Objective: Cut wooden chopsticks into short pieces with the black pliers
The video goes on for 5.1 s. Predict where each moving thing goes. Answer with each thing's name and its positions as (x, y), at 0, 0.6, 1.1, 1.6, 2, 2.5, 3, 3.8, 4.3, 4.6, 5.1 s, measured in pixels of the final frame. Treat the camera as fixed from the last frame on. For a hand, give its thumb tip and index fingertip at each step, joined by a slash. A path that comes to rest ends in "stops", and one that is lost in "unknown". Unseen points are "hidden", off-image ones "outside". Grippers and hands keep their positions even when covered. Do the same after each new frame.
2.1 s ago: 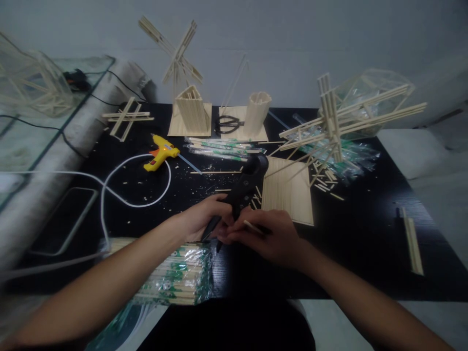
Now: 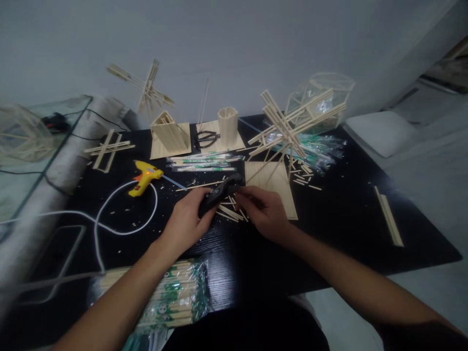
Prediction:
left hand: (214, 204)/(215, 195) (218, 206)/(216, 201) (220, 206)/(215, 206) (210, 208)/(208, 209) (211, 207)/(209, 208) (212, 207)/(215, 205) (211, 209)/(211, 211) (213, 207)/(213, 209) (214, 208)/(215, 209) (216, 208)/(215, 210) (218, 204)/(213, 213)
right hand: (237, 196)/(231, 196) (238, 196)/(231, 199) (238, 196)/(231, 198) (236, 196)/(233, 205) (236, 195)/(239, 210) (237, 197)/(233, 208) (238, 197)/(233, 209) (237, 195)/(231, 206) (237, 194)/(233, 209) (236, 193)/(233, 207) (236, 192)/(232, 204)

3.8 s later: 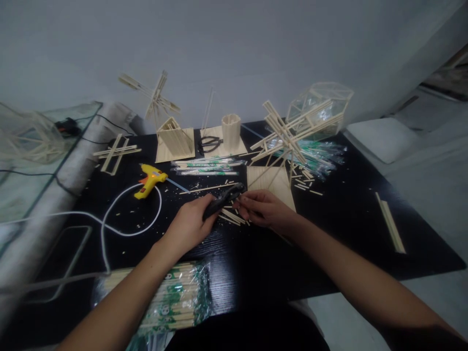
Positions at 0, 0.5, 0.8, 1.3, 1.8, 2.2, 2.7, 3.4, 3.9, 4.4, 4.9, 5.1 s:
black cutting pliers: (222, 200) (222, 201) (222, 200) (217, 198) (209, 192) (210, 192) (209, 192) (185, 183) (168, 181) (160, 176) (142, 177) (144, 175)
long wooden chopstick: (268, 227) (265, 225) (264, 226) (264, 224) (265, 225) (264, 225) (264, 224) (266, 229) (225, 236) (206, 198) (192, 191) (195, 196)
left hand: (216, 210)/(216, 212) (217, 211)/(218, 213) (218, 211)/(218, 213) (221, 208)/(216, 216) (219, 200)/(223, 206) (220, 200)/(215, 219) (219, 198)/(217, 215) (204, 190)/(196, 213) (193, 185)/(194, 182) (178, 175)/(190, 189) (180, 177)/(180, 181) (182, 178)/(181, 186)
right hand: (239, 198)/(234, 209) (240, 198)/(235, 212) (239, 197)/(235, 210) (239, 196)/(234, 207) (238, 194)/(234, 203) (238, 195)/(234, 203) (238, 194)/(234, 203) (239, 195)/(233, 190) (236, 198)/(243, 194) (246, 188)/(254, 190) (236, 210)/(232, 202) (237, 205)/(230, 201)

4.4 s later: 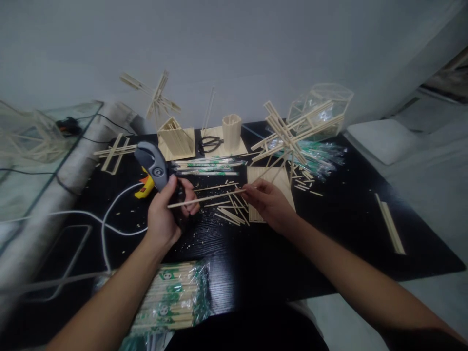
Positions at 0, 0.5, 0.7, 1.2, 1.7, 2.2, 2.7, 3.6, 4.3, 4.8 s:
black cutting pliers: (161, 175) (143, 177) (144, 175) (159, 173) (172, 175) (175, 175) (189, 184) (223, 207) (223, 209) (222, 211)
long wooden chopstick: (207, 198) (192, 191) (195, 195) (205, 205) (210, 214) (210, 215) (226, 198) (233, 187) stops
short wooden chopstick piece: (233, 203) (233, 203) (233, 203) (229, 217) (226, 238) (224, 242) (230, 221) (232, 216) stops
left hand: (179, 175)/(191, 188) (180, 177)/(180, 180) (182, 177)/(181, 186) (193, 181)/(190, 191) (199, 185)/(197, 200) (200, 185)/(197, 200) (215, 198)/(207, 191) (231, 226)/(225, 204) stops
right hand: (247, 188)/(255, 190) (236, 210)/(233, 202) (237, 205)/(230, 201) (227, 221)/(228, 221) (225, 242)/(220, 232) (226, 250)/(222, 240) (229, 224)/(230, 222) (232, 211)/(232, 208) (232, 212)/(233, 210) (232, 215)/(233, 211)

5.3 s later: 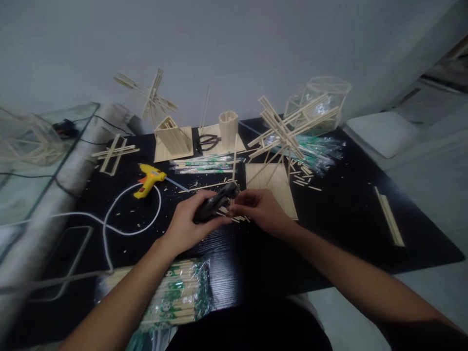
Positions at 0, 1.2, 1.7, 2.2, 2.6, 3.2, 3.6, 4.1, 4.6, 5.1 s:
black cutting pliers: (215, 203) (204, 188) (209, 192) (219, 196) (219, 196) (219, 196) (220, 197) (219, 196) (208, 193) (213, 200)
long wooden chopstick: (234, 179) (224, 191) (235, 185) (230, 190) (228, 190) (227, 188) (227, 189) (227, 188) (225, 193) (225, 183)
left hand: (227, 218)/(221, 199) (218, 200)/(212, 198) (205, 201)/(204, 187) (211, 207)/(213, 193) (212, 208)/(212, 199) (211, 211)/(211, 206) (214, 209)/(212, 204) (203, 214)/(208, 207) (199, 202)/(202, 188) (217, 201)/(204, 210)
right hand: (229, 211)/(232, 207) (221, 212)/(224, 221) (236, 196)/(232, 200) (235, 199)/(230, 199) (235, 200)/(230, 200) (235, 201)/(233, 206) (236, 200)/(232, 203) (235, 202)/(234, 208) (234, 196)/(234, 201) (235, 206)/(238, 203)

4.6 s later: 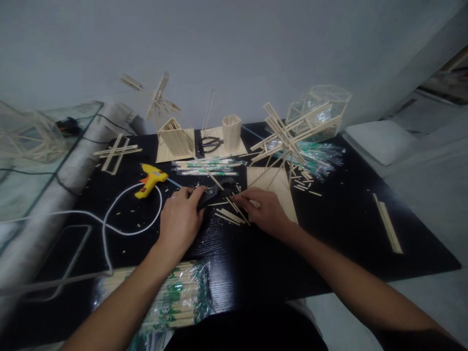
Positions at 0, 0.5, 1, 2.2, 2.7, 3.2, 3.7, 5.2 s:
black cutting pliers: (209, 195) (215, 202) (218, 196) (220, 199) (221, 204) (218, 213) (222, 220) (199, 182)
long wooden chopstick: (227, 196) (226, 186) (230, 189) (229, 189) (230, 195) (235, 199) (239, 207) (216, 208)
left hand: (200, 203)/(203, 190) (219, 203)/(205, 211) (219, 201)/(211, 206) (221, 205)/(212, 208) (218, 209)/(214, 213) (226, 214)/(211, 219) (231, 219)/(214, 226) (216, 198)/(210, 204)
right hand: (236, 199)/(235, 204) (236, 209)/(239, 206) (238, 196)/(237, 198) (236, 207)/(241, 211) (241, 214)/(243, 218) (241, 196)/(234, 204) (236, 207)/(235, 211) (234, 233)/(226, 224)

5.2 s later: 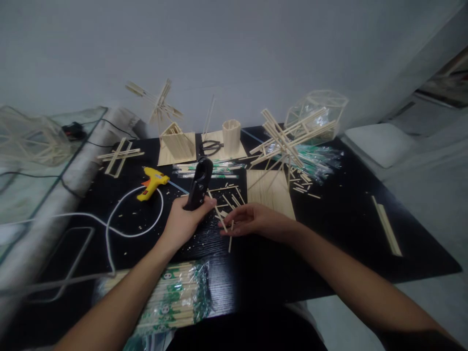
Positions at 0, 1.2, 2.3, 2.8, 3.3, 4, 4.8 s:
black cutting pliers: (200, 184) (216, 196) (231, 212) stops
long wooden chopstick: (216, 210) (225, 217) (234, 204) (232, 205) (233, 204) (234, 202) (233, 206)
short wooden chopstick piece: (231, 236) (228, 231) (233, 219) (233, 223) (234, 222) (235, 220) (232, 222)
left hand: (216, 200)/(210, 206) (226, 210)/(221, 216) (234, 230)/(236, 205) (233, 234)/(238, 204) (233, 235)/(237, 204) (231, 227)/(233, 205) (232, 232)/(236, 204)
right hand: (233, 235)/(226, 226) (224, 226)/(225, 222) (236, 214)/(236, 207) (235, 225)/(230, 213) (235, 220)/(230, 212) (232, 214)/(232, 212) (231, 218)/(228, 213)

